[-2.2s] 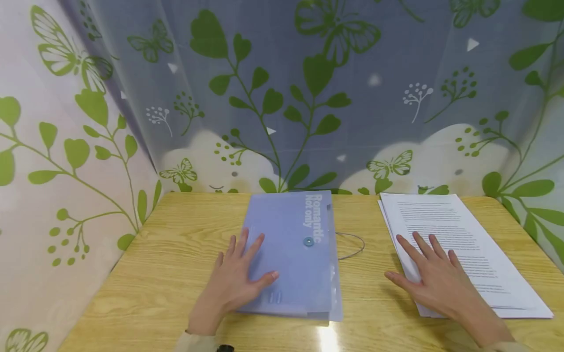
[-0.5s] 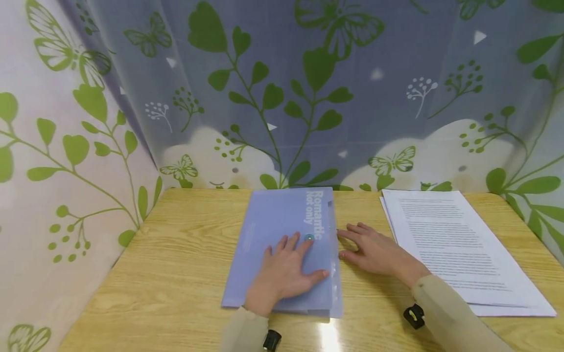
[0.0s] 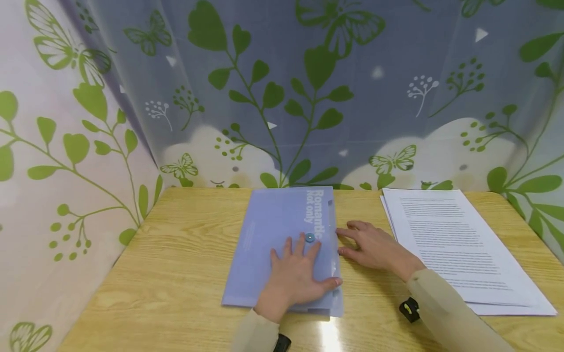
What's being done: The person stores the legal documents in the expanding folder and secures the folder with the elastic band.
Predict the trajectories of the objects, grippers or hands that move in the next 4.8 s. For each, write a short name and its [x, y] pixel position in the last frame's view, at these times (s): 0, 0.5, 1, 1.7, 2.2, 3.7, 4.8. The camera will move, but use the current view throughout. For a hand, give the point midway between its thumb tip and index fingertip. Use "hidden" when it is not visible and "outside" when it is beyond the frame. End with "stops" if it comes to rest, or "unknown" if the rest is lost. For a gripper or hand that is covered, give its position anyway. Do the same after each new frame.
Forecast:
left hand: [327, 254] [329, 262] [326, 259] [330, 260] [330, 263] [321, 246] [305, 241]

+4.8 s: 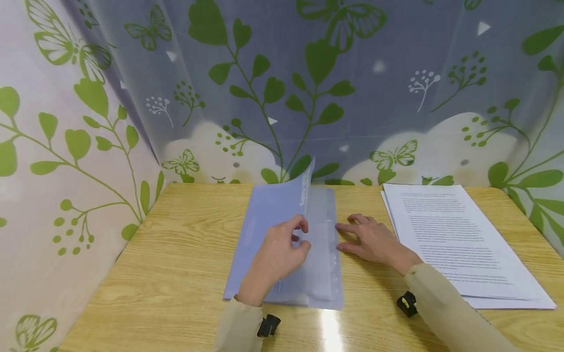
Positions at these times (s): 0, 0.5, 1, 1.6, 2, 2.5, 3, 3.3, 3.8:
left hand: [306, 235] [301, 228] [296, 224] [291, 221] stops
right hand: [335, 233] [335, 233] [335, 233] [335, 233] [336, 233] [345, 236] [355, 231] [360, 229] [374, 229]

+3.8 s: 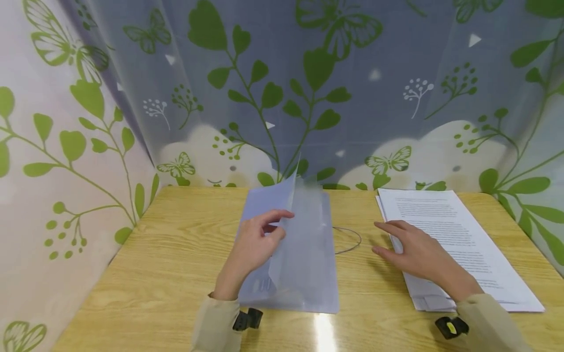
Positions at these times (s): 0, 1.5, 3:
right hand: [370, 233] [417, 237] [480, 246]

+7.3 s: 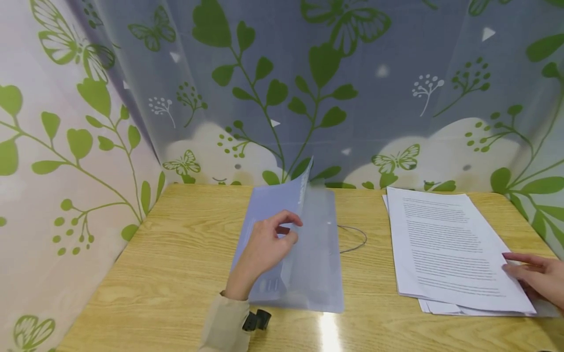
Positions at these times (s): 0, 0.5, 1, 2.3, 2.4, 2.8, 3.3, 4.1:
bundle of printed white documents: hidden [450, 244] [449, 241] [437, 228] [436, 226] [429, 224] [415, 223] [393, 224]

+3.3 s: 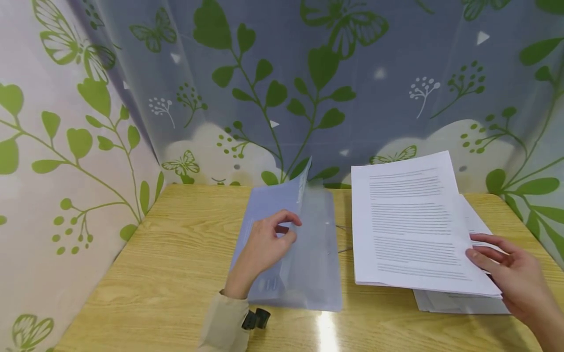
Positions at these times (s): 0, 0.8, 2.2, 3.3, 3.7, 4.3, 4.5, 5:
bundle of printed white documents: [412, 223] [391, 224] [366, 227] [351, 227] [348, 229] [343, 228] [341, 227] [336, 227]
right hand: [456, 242] [434, 242] [408, 240] [392, 235] [391, 235] [386, 232] [383, 232] [378, 230]

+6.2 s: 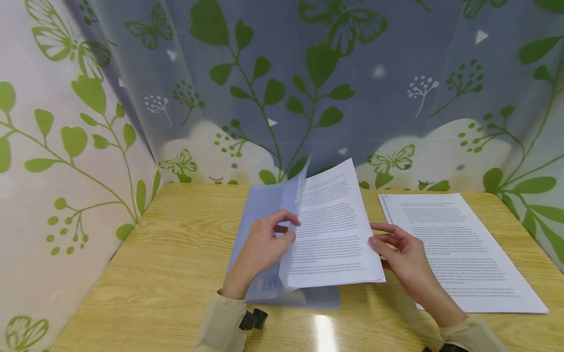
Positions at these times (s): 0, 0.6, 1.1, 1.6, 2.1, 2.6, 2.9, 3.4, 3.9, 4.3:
bundle of printed white documents: [323, 227] [319, 227] [317, 228] [314, 229] [311, 229] [309, 230] [307, 230] [305, 231] stops
right hand: [365, 228] [359, 229] [355, 230] [351, 231] [347, 232] [343, 232] [338, 231] [335, 232] [331, 233] [326, 233]

